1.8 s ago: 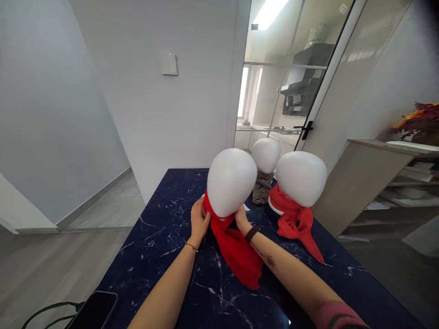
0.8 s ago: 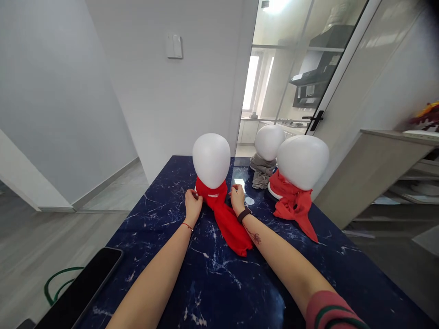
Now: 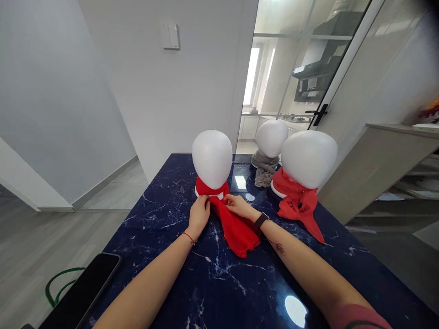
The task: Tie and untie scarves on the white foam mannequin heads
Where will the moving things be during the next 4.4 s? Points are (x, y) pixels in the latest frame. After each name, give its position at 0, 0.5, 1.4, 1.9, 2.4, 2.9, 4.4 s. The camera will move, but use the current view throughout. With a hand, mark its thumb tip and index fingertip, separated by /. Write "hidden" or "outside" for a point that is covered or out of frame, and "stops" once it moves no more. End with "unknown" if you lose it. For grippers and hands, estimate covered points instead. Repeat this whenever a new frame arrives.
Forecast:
bright red scarf: (228, 216) (225, 209) (224, 208) stops
left hand: (208, 202)/(212, 200) (208, 202)/(209, 198) (205, 202)/(207, 198) (203, 202)/(205, 200) (196, 200)/(200, 198) (207, 206)/(214, 195) (213, 208)/(216, 205)
right hand: (226, 206)/(223, 204) (228, 195)/(230, 197) (234, 190)/(237, 191) (236, 188)/(239, 190) (239, 186)/(243, 189) (230, 194)/(230, 190) (231, 192)/(235, 200)

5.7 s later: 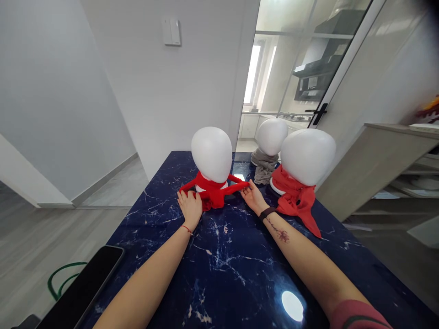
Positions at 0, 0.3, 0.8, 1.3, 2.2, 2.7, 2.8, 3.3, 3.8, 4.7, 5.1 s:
left hand: (197, 195)/(195, 194) (199, 195)/(201, 199) (191, 197)/(193, 196) (192, 201)/(200, 190) (202, 195)/(205, 187) (204, 197)/(209, 191) (204, 197)/(207, 193) (211, 204)/(212, 205) (209, 196)/(214, 188) (205, 195)/(208, 193) (206, 197)/(210, 192)
right hand: (248, 180)/(247, 182) (231, 196)/(227, 190) (253, 186)/(248, 182) (239, 195)/(230, 188) (214, 194)/(212, 184) (215, 198)/(212, 191) (214, 198)/(213, 191) (220, 196)/(218, 186) (222, 198)/(218, 189) (219, 199)/(216, 191) (220, 199)/(220, 193)

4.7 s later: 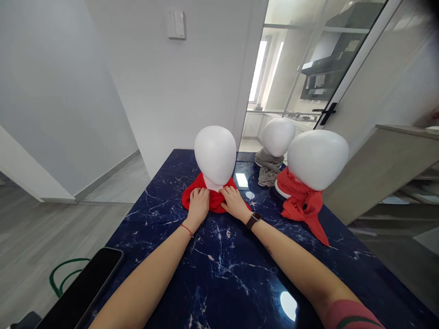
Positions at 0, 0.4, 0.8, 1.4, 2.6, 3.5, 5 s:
small white foam mannequin head: (215, 158) (215, 158) (215, 158) (215, 158) (214, 158) (273, 122) (185, 140)
left hand: (208, 197)/(211, 194) (208, 199)/(212, 194) (210, 199)/(209, 194) (210, 198)/(201, 194) (207, 198)/(208, 196) (202, 194)/(205, 195) (201, 189)/(200, 195)
right hand: (222, 201)/(219, 193) (223, 201)/(223, 195) (224, 201)/(222, 195) (223, 200)/(226, 193) (208, 180)/(218, 172) (249, 145)/(253, 141) (223, 218)/(222, 215)

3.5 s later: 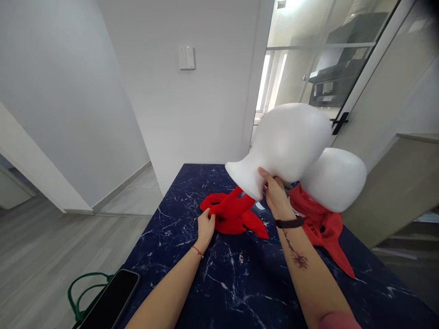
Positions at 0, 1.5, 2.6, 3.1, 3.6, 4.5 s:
small white foam mannequin head: (283, 148) (196, 158) stops
bright red scarf: (232, 214) (230, 222) (248, 260) (235, 209) (227, 178) (227, 178)
left hand: (213, 213)/(217, 214) (213, 211)/(213, 217) outside unknown
right hand: (259, 169)/(264, 162) (237, 244)/(235, 239) (277, 270)/(271, 259) unknown

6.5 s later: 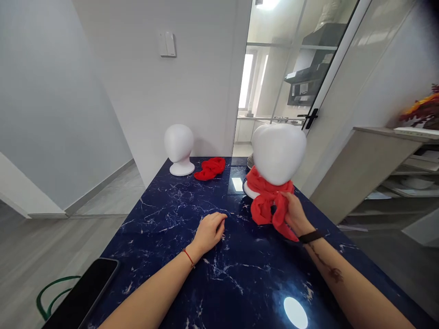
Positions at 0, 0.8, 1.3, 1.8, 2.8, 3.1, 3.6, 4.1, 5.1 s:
large white foam mannequin head: (278, 157) (210, 168) stops
coral red scarf: (270, 199) (216, 211) (216, 211) (216, 209) (217, 207) (218, 207) (214, 200) (215, 200) (209, 204)
left hand: (224, 222)/(229, 220) (201, 207)/(199, 199) (205, 212)/(208, 209) (200, 211)/(201, 210) (206, 216)/(207, 208) (205, 213)/(204, 215) (181, 203)/(188, 205) (171, 203)/(175, 199) (190, 208)/(188, 192)
right hand: (279, 193)/(279, 192) (217, 205)/(221, 196) (222, 208)/(219, 201) (231, 198)/(231, 198) (230, 201)/(227, 196) (235, 197)/(234, 196) (244, 190)/(238, 191) (238, 193)/(246, 184) (219, 210)/(216, 204)

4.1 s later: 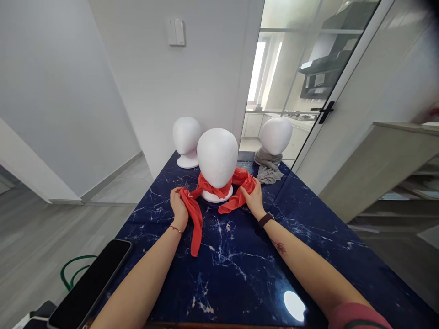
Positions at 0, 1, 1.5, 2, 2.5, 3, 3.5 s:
coral red scarf: (221, 192) (215, 196) (215, 199) (214, 201) (213, 205) (212, 202) (210, 206)
left hand: (179, 193)/(183, 189) (197, 199)/(195, 183) (201, 198)/(205, 189) (204, 203)/(205, 198) (225, 211)/(221, 213) (209, 199)/(200, 187) (210, 203)/(200, 185)
right hand: (245, 186)/(253, 178) (225, 202)/(222, 196) (223, 205)/(221, 199) (224, 204)/(225, 198) (229, 202)/(226, 199) (227, 204)/(230, 197) unknown

